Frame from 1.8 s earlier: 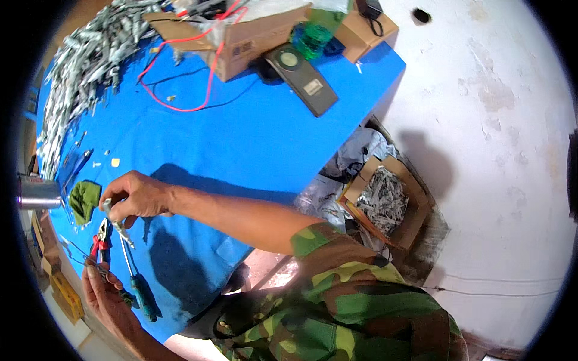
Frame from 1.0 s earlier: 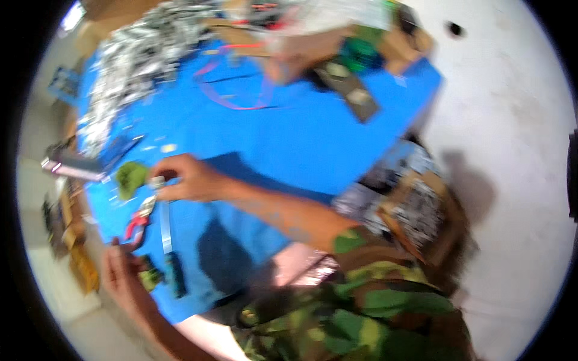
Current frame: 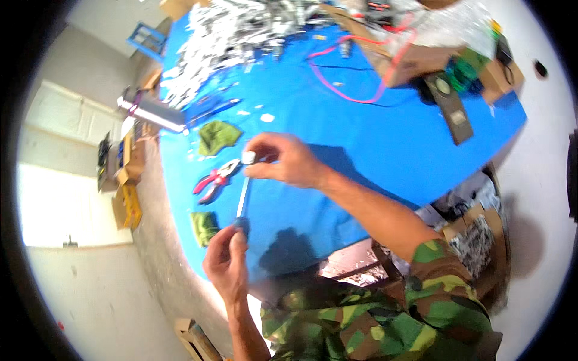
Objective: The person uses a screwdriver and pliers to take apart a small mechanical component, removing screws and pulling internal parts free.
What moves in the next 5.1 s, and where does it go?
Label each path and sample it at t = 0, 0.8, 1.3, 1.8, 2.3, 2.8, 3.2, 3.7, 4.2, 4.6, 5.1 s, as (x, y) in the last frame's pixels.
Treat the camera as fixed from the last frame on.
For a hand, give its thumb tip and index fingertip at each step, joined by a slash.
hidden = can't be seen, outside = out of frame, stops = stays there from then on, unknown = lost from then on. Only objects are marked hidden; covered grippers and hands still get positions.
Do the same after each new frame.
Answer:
small gray motor component: (249, 158) (267, 161) (264, 164) (262, 168) (264, 173) (258, 188) (239, 255) (260, 322) (266, 324) stops
left hand: (235, 235)/(232, 228) (265, 176)/(255, 165) (262, 175)/(254, 166) (258, 177)/(250, 168) (253, 177)/(250, 176) (247, 191)/(245, 194) (228, 259)/(229, 258) (254, 324)/(254, 319) (262, 328)/(260, 324) (266, 325)/(263, 324) (266, 325)/(265, 324)
right hand: (246, 176)/(246, 158) (269, 168)/(259, 153) (271, 174)/(258, 157) (268, 180)/(257, 164) (267, 181)/(257, 168) (263, 192)/(251, 179) (249, 261)/(238, 250) (261, 327)/(257, 321) (270, 327)/(266, 323) (271, 325)/(268, 321) (270, 325)/(270, 321)

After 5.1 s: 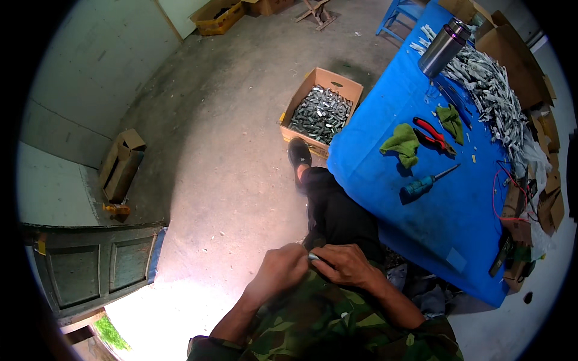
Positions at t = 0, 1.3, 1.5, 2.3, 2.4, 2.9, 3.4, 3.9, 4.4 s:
left hand: (307, 257)/(304, 255) (303, 257)/(302, 256) (303, 257)/(303, 257) (301, 261)/(301, 258) (301, 261)/(300, 258) (300, 262)/(301, 261) (248, 248)/(246, 250) (264, 250)/(260, 245) (304, 264)/(311, 253)

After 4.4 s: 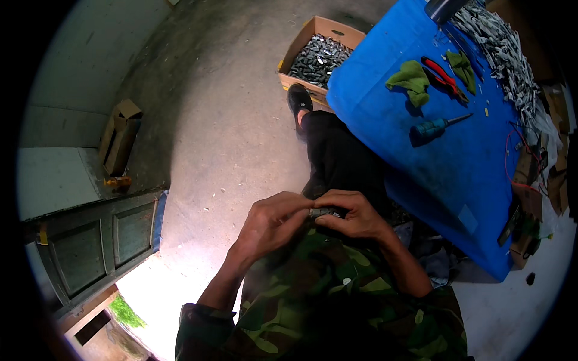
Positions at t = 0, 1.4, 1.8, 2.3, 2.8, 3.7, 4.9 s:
left hand: (303, 212)/(311, 200) (299, 222)/(298, 220) (300, 221)/(299, 220) (294, 214)/(293, 212) (240, 198)/(237, 199) (310, 232)/(320, 209) (316, 212)/(317, 196)
right hand: (319, 220)/(312, 205) (317, 226)/(310, 216) (316, 226)/(310, 214) (316, 227)/(309, 218) (327, 220)/(315, 212) (337, 235)/(318, 205) (335, 221)/(330, 209)

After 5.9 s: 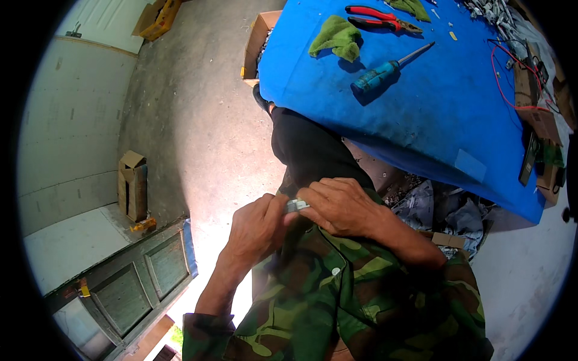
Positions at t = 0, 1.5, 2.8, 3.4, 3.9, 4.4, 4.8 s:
small gray motor component: (292, 207) (296, 196) (301, 190) (305, 179) (302, 174) (310, 178) (304, 192)
left hand: (293, 215)/(286, 201) (302, 204)/(286, 207) (308, 193)/(299, 191) (312, 182)/(303, 178) (310, 176)/(301, 172) (315, 188)/(306, 171) (301, 208)/(297, 203)
right hand: (303, 213)/(310, 203) (305, 200)/(314, 193) (310, 188)/(313, 179) (315, 185)/(313, 163) (312, 190)/(314, 160) (304, 185)/(309, 172) (304, 195)/(308, 181)

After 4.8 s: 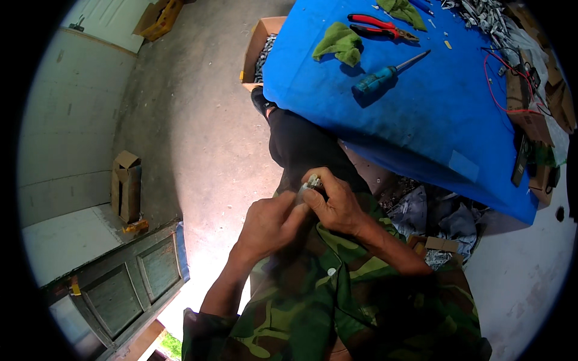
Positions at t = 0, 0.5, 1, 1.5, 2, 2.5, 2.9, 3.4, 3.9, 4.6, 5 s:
small gray motor component: (303, 191) (313, 187) (318, 178) (305, 181) (288, 182) (303, 183) (308, 187) (313, 184) (320, 178) (327, 172) (339, 173)
white plastic frame piece: hidden hidden hidden hidden (323, 175) (338, 173) (340, 171) (381, 181) (398, 186) hidden hidden
left hand: (300, 207)/(296, 203) (314, 202)/(310, 199) (323, 194)/(318, 189) (306, 197)/(303, 192) (290, 192)/(297, 192) (301, 193)/(310, 199) (308, 197)/(312, 206) (316, 191)/(315, 200) (322, 185)/(319, 194) (329, 176)/(324, 188) (341, 179)/(335, 188)
right hand: (303, 193)/(307, 180) (303, 193)/(307, 179) (309, 182)/(312, 173) (302, 187)/(308, 172) (320, 182)/(312, 170) (322, 181)/(321, 174) (326, 179)/(322, 173) (390, 165)/(368, 168) (410, 178)/(393, 169) (440, 250)/(437, 251) (421, 250)/(418, 253)

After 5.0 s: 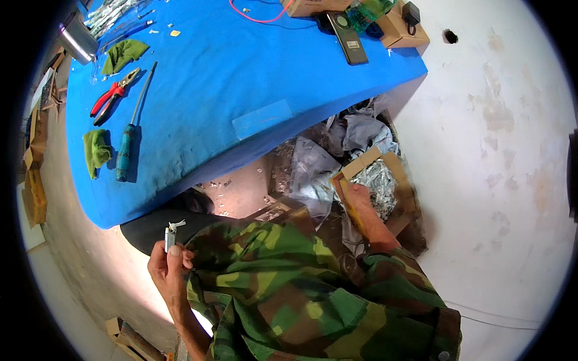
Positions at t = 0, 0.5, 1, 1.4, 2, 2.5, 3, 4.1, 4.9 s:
small gray motor component: (170, 238) (180, 239) (177, 251) (180, 266) (185, 260) (185, 255) (183, 205) (184, 199) (186, 189)
left hand: (173, 243)/(181, 249) (178, 250)/(194, 244) (172, 269)/(170, 265) (163, 262)/(169, 261) (164, 256)/(173, 258) (165, 251)/(173, 253) (152, 236)/(156, 235) (134, 158)/(116, 148) (138, 166)/(121, 156)
right hand: (345, 187)/(346, 190) (202, 240)/(190, 231) (181, 260)/(177, 254) (187, 269)/(184, 267) (183, 254)/(193, 265) (183, 247)/(190, 260) (183, 199)/(175, 203) (188, 207)/(179, 195) (190, 200)/(180, 182)

